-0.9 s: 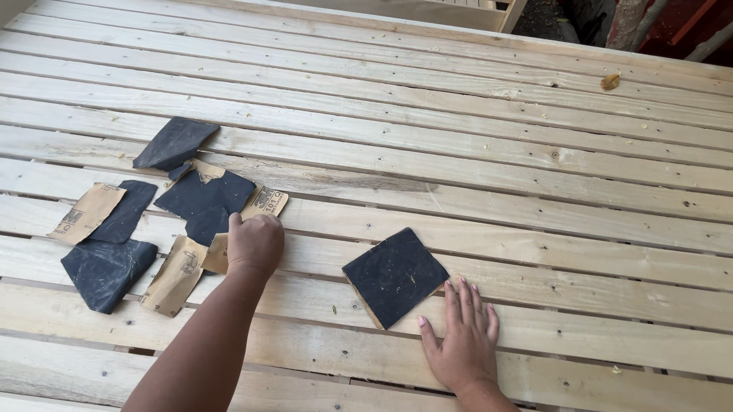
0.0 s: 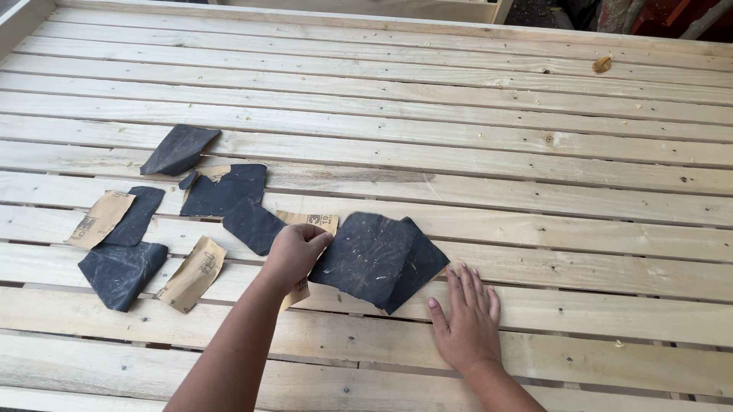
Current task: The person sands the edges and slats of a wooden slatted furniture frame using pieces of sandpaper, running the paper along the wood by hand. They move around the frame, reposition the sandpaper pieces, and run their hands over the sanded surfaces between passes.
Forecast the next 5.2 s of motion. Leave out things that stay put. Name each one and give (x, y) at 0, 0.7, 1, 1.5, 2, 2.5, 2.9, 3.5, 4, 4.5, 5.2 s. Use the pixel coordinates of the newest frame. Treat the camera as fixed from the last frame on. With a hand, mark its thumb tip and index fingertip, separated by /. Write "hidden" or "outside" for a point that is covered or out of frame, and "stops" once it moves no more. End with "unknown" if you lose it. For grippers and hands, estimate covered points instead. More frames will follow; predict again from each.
large scratched black sandpaper sheet: (364, 259) (365, 275) (365, 275) (365, 275) (365, 275) hidden hidden hidden hidden hidden hidden
small black sandpaper piece with tan back: (252, 225) (256, 228) (286, 265) (565, 340) outside outside outside outside outside outside outside
curled sandpaper piece with printed tan back: (309, 223) (309, 223) (342, 240) (419, 318) (637, 384) outside stops
left hand: (328, 233)/(327, 238) (284, 245)/(265, 231) (333, 274)/(317, 248) (421, 258)/(418, 262) (629, 334)/(599, 316) outside (723, 394)/outside outside outside outside outside
right hand: (432, 299)/(453, 268) (432, 301)/(456, 268) (435, 297)/(451, 270) (498, 308)/(487, 306) (688, 402)/(685, 383) outside outside outside outside outside outside

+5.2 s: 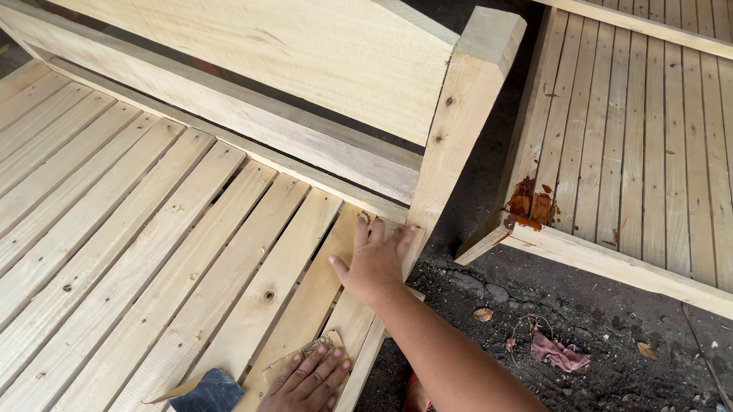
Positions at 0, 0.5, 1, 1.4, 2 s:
small black sandpaper piece with tan back: (307, 364) (358, 260) outside (375, 250) (301, 382)
left hand: (334, 392)/(344, 362) (385, 273)/(395, 247) outside/(331, 402) (380, 263)/(396, 245) (311, 395)/(330, 364)
right hand: (333, 257)/(358, 211) (361, 314)/(362, 284) (403, 279)/(407, 258) (399, 284)/(404, 261) (386, 286)/(403, 261)

